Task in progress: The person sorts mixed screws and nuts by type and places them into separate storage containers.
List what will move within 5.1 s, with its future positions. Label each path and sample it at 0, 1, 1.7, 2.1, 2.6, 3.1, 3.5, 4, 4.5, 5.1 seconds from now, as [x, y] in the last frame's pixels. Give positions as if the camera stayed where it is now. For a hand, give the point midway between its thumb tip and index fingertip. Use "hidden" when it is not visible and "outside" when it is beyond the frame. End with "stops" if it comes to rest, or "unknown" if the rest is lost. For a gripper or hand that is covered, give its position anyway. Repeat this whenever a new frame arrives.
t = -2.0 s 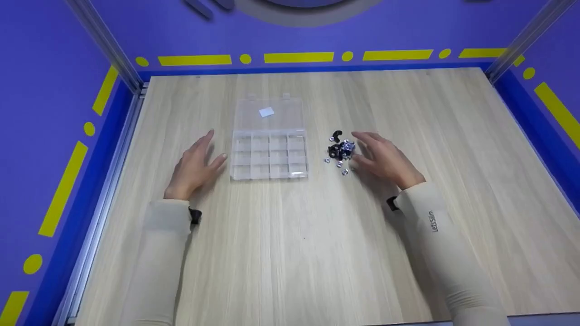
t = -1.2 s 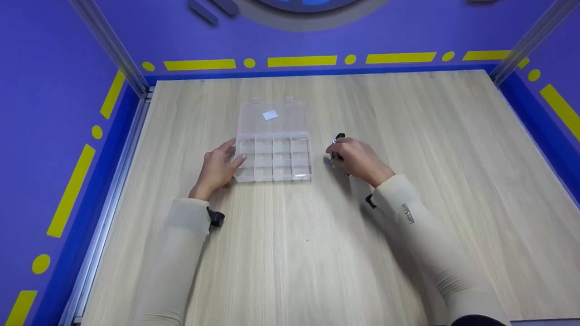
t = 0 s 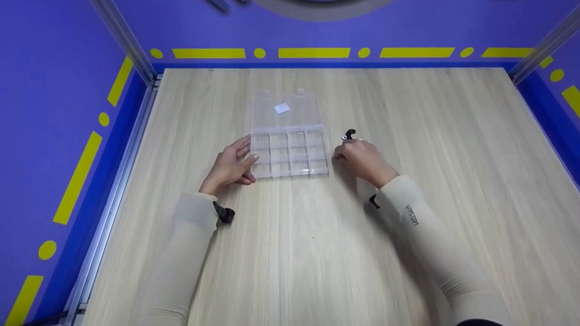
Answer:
small silver screw: hidden [306, 139] [269, 145] [262, 150] hidden hidden hidden [262, 155] stops
right hand: [341, 162] [310, 145] [271, 148] [266, 152] [272, 159] [272, 161] [272, 162] [285, 144] [332, 139] [363, 148]

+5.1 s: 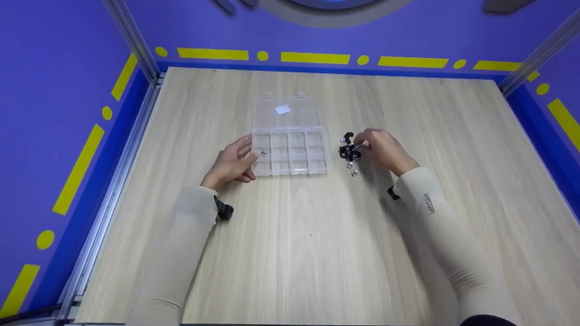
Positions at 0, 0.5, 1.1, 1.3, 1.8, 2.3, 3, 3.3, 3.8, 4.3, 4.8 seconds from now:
small silver screw: hidden hidden hidden hidden hidden [363, 149] [359, 137] [354, 135] [344, 130] [326, 121] [305, 120]
right hand: [361, 150] [364, 153] [364, 155] [365, 156] [366, 156] [367, 154] [360, 142] [355, 140] [345, 132] [326, 125] [306, 125]

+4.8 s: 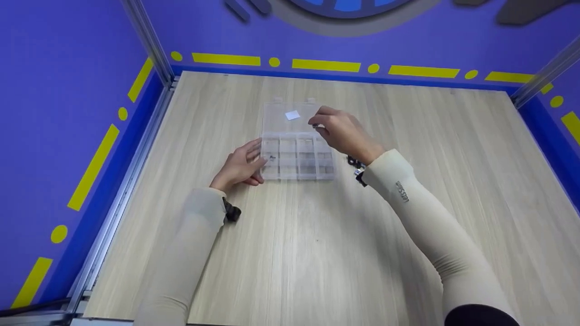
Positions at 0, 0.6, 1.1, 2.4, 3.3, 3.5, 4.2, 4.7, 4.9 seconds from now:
small silver screw: [314, 126] [293, 132] [278, 136] [269, 150] hidden hidden hidden hidden hidden
right hand: [316, 131] [295, 137] [279, 141] [274, 154] [277, 159] stops

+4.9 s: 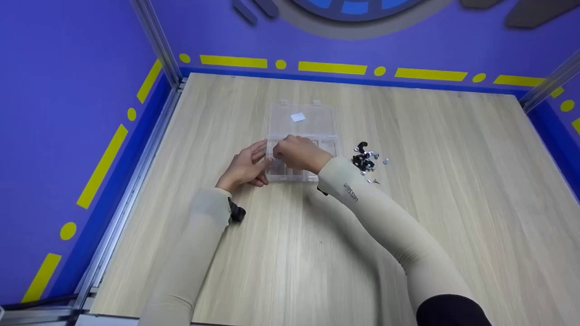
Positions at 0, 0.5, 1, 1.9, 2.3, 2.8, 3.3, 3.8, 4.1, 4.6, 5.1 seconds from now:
right hand: [281, 160] [297, 149] [333, 149] [367, 161] [376, 164] [380, 162] [380, 163] stops

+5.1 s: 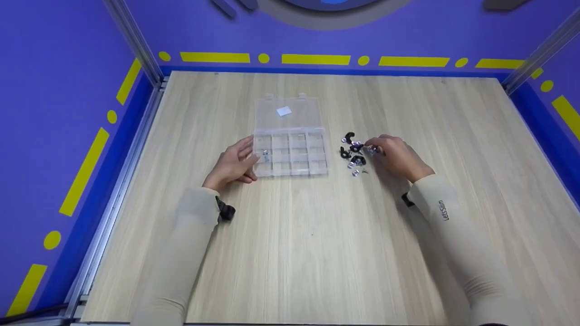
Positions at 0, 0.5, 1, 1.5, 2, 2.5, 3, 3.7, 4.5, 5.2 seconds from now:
small silver screw: [351, 166] [351, 166] [351, 166] [349, 164] [348, 165] [350, 161] [347, 150] [310, 138] [276, 134] [258, 141]
right hand: [372, 153] [362, 155] [353, 168] [350, 170] [350, 171] [354, 167] [350, 154] [313, 144] [278, 139] [263, 146]

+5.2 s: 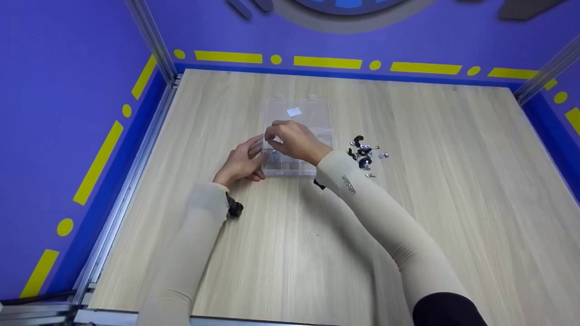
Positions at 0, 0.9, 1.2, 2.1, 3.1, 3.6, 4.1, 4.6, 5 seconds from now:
small silver screw: [267, 140] [267, 150] [268, 151] hidden [272, 153] stops
right hand: [272, 145] [270, 155] [271, 155] [271, 154] [338, 147] [353, 158] [361, 174] [365, 182] [366, 182]

